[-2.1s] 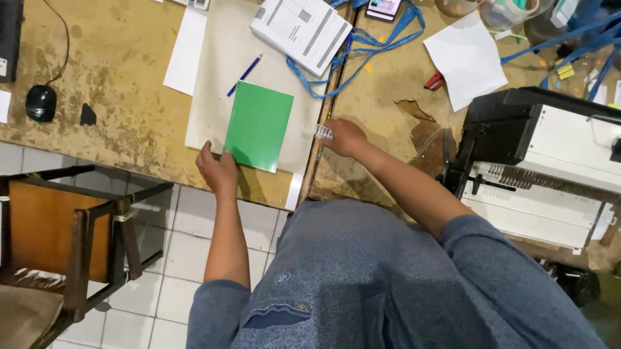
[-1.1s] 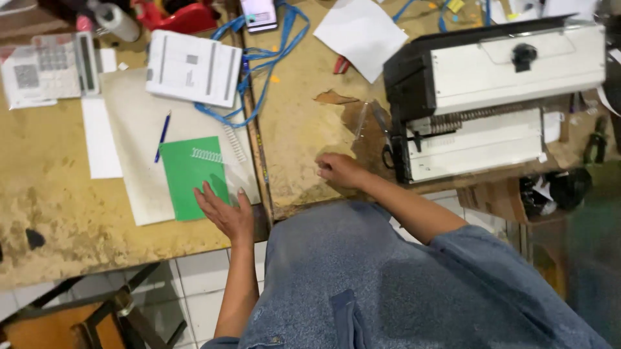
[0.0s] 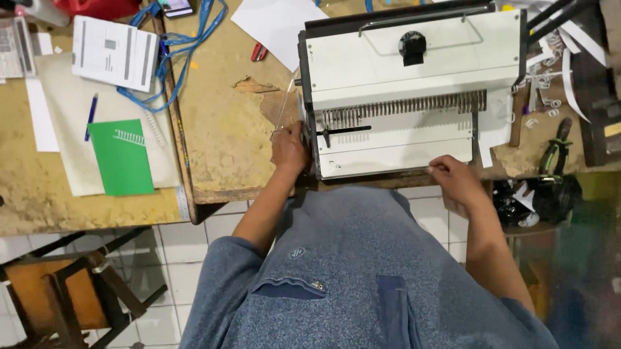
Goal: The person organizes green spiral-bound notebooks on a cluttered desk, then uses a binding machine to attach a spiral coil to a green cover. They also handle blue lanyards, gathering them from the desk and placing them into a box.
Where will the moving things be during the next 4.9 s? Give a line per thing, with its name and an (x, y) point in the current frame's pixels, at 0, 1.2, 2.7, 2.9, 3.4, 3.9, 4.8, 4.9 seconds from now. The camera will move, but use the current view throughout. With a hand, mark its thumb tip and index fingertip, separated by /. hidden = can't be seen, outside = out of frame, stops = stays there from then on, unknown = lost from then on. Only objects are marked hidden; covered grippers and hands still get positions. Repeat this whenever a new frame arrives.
black-handled scissors: (302, 121) (224, 129) (189, 115) stops
white paper sheet: (277, 24) (277, 24) (288, 53) (301, 39) (394, 96) (410, 160) (502, 170) (538, 157)
clear plastic offcut: (284, 105) (284, 105) hidden hidden (292, 107) (295, 103) (259, 101) (262, 89)
left hand: (301, 142)/(296, 124) (229, 128)/(217, 115) (250, 72)/(250, 56) (256, 120)/(258, 97) (287, 150)/(288, 98) (302, 120)/(301, 95) (253, 79)/(253, 85) (249, 83)/(250, 89)
right hand: (427, 175)/(428, 168) (353, 175)/(356, 168) (260, 121)/(278, 80) (269, 100)/(281, 79) (350, 145)/(357, 140) (386, 195)/(392, 198) (493, 214)/(504, 212) (536, 201)/(548, 198)

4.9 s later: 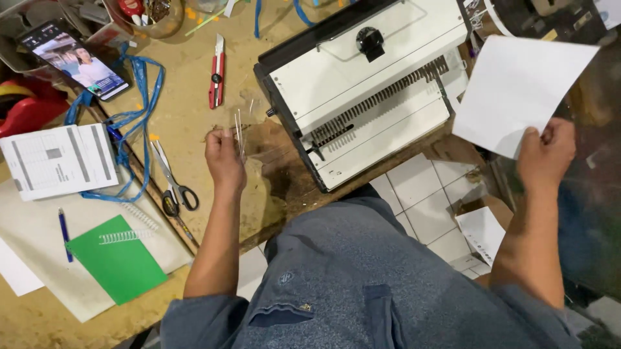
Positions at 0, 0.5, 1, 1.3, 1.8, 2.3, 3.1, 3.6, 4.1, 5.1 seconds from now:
white paper sheet: (519, 92) (478, 11) outside outside outside hidden hidden hidden hidden hidden
clear plastic offcut: (240, 131) (455, 115) (446, 29) hidden hidden hidden hidden hidden hidden hidden
green and black pliers: (509, 80) (509, 80) (509, 71) (516, 69) (521, 30) outside outside stops
bundle of blue plastic straps: outside outside outside outside outside outside outside outside outside (238, 66)
left hand: (230, 132)/(234, 138) (476, 87)/(474, 96) outside/(438, 19) (504, 28)/(470, 14) (417, 133)/(407, 124) (275, 159)/(268, 158) outside outside outside (280, 83)/(214, 50)
right hand: (533, 130)/(541, 124) outside (498, 91)/(515, 65) (507, 85)/(514, 66) (530, 43)/(502, 22) outside outside unknown

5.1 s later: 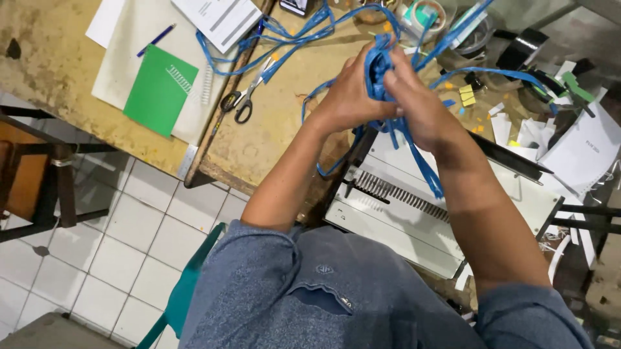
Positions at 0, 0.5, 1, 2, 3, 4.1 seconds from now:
bundle of blue plastic straps: (381, 73) (103, 221) (154, 145) (216, 105) (244, 67) (144, 115)
looped blue plastic strap: (281, 37) (281, 37) (281, 37) (281, 37) (255, 25) hidden
stack of printed forms: (218, 16) (218, 16) (218, 16) (217, 5) (186, 0) (186, 0)
smartphone with lit screen: (296, 6) (296, 6) (296, 6) (296, 6) outside outside
left hand: (392, 111)/(383, 47) (6, 231)/(14, 211) (122, 91)/(120, 92) (205, 47)/(201, 38) (242, 71)/(239, 57) (104, 84)/(98, 70)
right hand: (391, 78)/(376, 59) (295, 203)/(274, 143) (234, 115)/(235, 100) (230, 30)/(243, 38) outside (310, 3)/outside

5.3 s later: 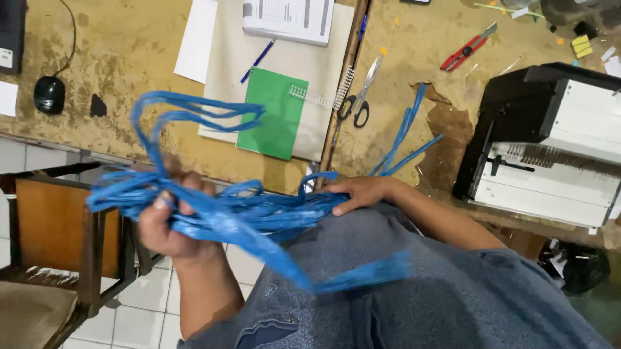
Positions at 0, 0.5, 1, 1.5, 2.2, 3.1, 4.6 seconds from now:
bundle of blue plastic straps: (213, 208) (174, 265) (213, 254) (45, 327) outside outside outside
white paper strip: (8, 99) (8, 99) (8, 99) (8, 99) outside outside outside
left hand: (167, 206)/(158, 178) (112, 280)/(117, 285) (232, 260)/(218, 240) (41, 323)/(43, 315) outside outside outside
right hand: (334, 215)/(318, 197) (340, 189)/(342, 190) (195, 240)/(185, 235) (31, 310)/(31, 307) (16, 137)/outside outside outside

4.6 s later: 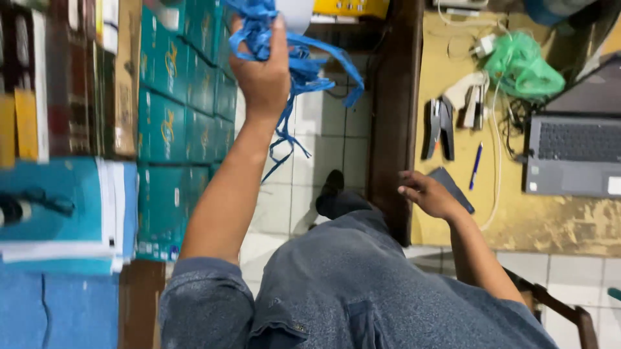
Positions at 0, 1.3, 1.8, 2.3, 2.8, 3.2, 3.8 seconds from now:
bundle of blue plastic straps: (277, 48) outside (343, 26) outside outside outside outside
white paper strip: (294, 14) outside outside outside outside outside outside
left hand: (281, 24)/(270, 12) outside (337, 27)/(350, 13) outside outside outside outside
right hand: (404, 190)/(403, 175) outside unknown

